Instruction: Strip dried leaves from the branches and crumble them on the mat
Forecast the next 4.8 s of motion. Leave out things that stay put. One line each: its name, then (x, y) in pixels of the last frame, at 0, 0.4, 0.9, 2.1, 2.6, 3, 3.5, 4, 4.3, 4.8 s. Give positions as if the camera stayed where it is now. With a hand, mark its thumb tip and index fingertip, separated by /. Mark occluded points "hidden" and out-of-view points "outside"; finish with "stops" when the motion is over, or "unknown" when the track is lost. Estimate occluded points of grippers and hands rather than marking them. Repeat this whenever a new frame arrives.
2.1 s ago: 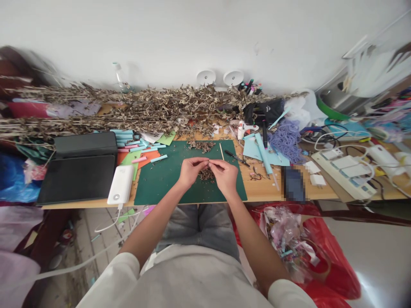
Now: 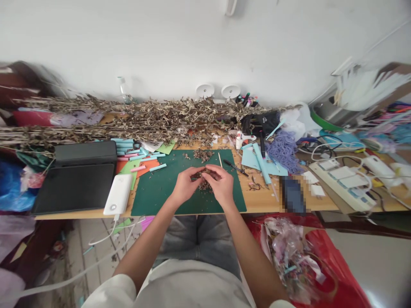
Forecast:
right hand: (205, 174)/(205, 167) (209, 174)/(205, 169) (216, 170)/(216, 168) (208, 170)/(207, 168) (207, 171)/(206, 167) (208, 171)/(208, 169) (207, 173)/(206, 170) (208, 174)/(208, 171) (208, 175)/(206, 175) (213, 172)/(214, 172)

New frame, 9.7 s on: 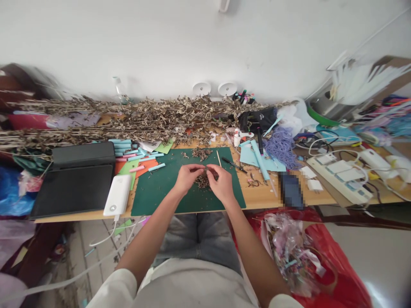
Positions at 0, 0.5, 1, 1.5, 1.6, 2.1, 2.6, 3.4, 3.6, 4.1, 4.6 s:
left hand: (205, 171)/(206, 168) (206, 173)/(205, 170) (204, 171)/(203, 171) (207, 171)/(207, 170) (205, 172)/(208, 172) (203, 172)/(207, 172) (202, 172)/(206, 173) (190, 156)/(190, 151) (192, 157)/(194, 149) (191, 141)/(190, 134) (190, 140)/(189, 134)
right hand: (209, 172)/(205, 168) (208, 172)/(205, 171) (210, 173)/(205, 172) (209, 172)/(206, 171) (209, 173)/(205, 173) (210, 174)/(206, 170) (210, 173)/(206, 172) (204, 150)/(204, 152) (197, 145)/(202, 147) (205, 141)/(203, 144) (218, 140)/(215, 141)

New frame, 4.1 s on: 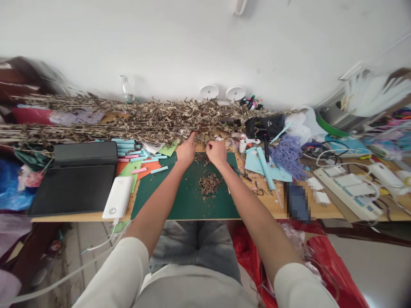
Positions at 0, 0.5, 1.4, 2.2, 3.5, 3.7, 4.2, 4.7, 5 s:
left hand: (195, 144)/(195, 136) (195, 143)/(194, 136) (208, 194)/(207, 171) (192, 174)/(194, 168) (193, 175)/(197, 171) (199, 166)/(202, 162) (212, 159)/(214, 150) (202, 155)/(204, 155) (201, 159)/(204, 148)
right hand: (210, 144)/(208, 147) (224, 144)/(220, 145) (212, 169)/(206, 170) (211, 160)/(210, 154) (217, 156)/(215, 153) (218, 154)/(217, 151) (215, 154)/(216, 151) (219, 153)/(220, 151) (219, 157)/(220, 154)

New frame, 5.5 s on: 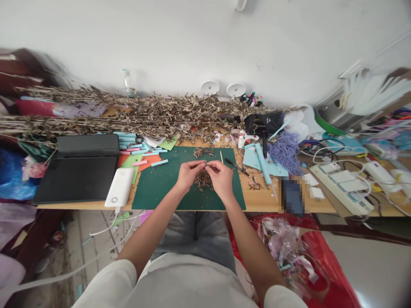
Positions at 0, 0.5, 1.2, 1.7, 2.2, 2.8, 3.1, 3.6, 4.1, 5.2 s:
pile of crumbled dried leaves: (203, 181) (203, 181) (203, 181) (203, 178) (200, 175) (211, 167) (214, 167) (206, 164) (207, 163) (205, 166)
left hand: (207, 165)/(207, 161) (208, 171)/(207, 167) (200, 165)/(203, 164) (199, 174)/(202, 167) (186, 165)/(189, 162) (210, 193)/(202, 164) (211, 173)/(207, 151) (196, 157)/(200, 149) (201, 151)/(204, 146) (203, 147)/(203, 148)
right hand: (207, 166)/(206, 164) (209, 171)/(206, 168) (211, 169)/(206, 169) (212, 173)/(207, 168) (197, 179)/(200, 169) (213, 165)/(212, 168) (217, 164)/(216, 168) (216, 148)/(210, 152) (213, 147)/(207, 148) (208, 151)/(207, 153)

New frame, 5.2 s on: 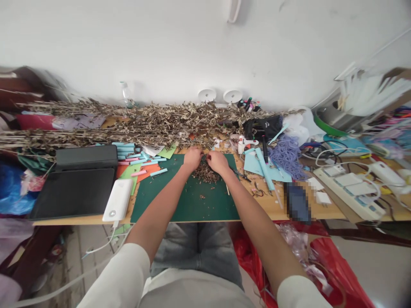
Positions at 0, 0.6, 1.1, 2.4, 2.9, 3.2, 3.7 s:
pile of crumbled dried leaves: (205, 174) (203, 171) (207, 169) (198, 171) (199, 169) (203, 170) (197, 166)
left hand: (203, 154)/(203, 155) (204, 172)/(203, 157) (213, 180)/(208, 158) (181, 151)/(188, 149) (189, 159)/(194, 157) (188, 156)/(193, 154) (192, 151)/(207, 154)

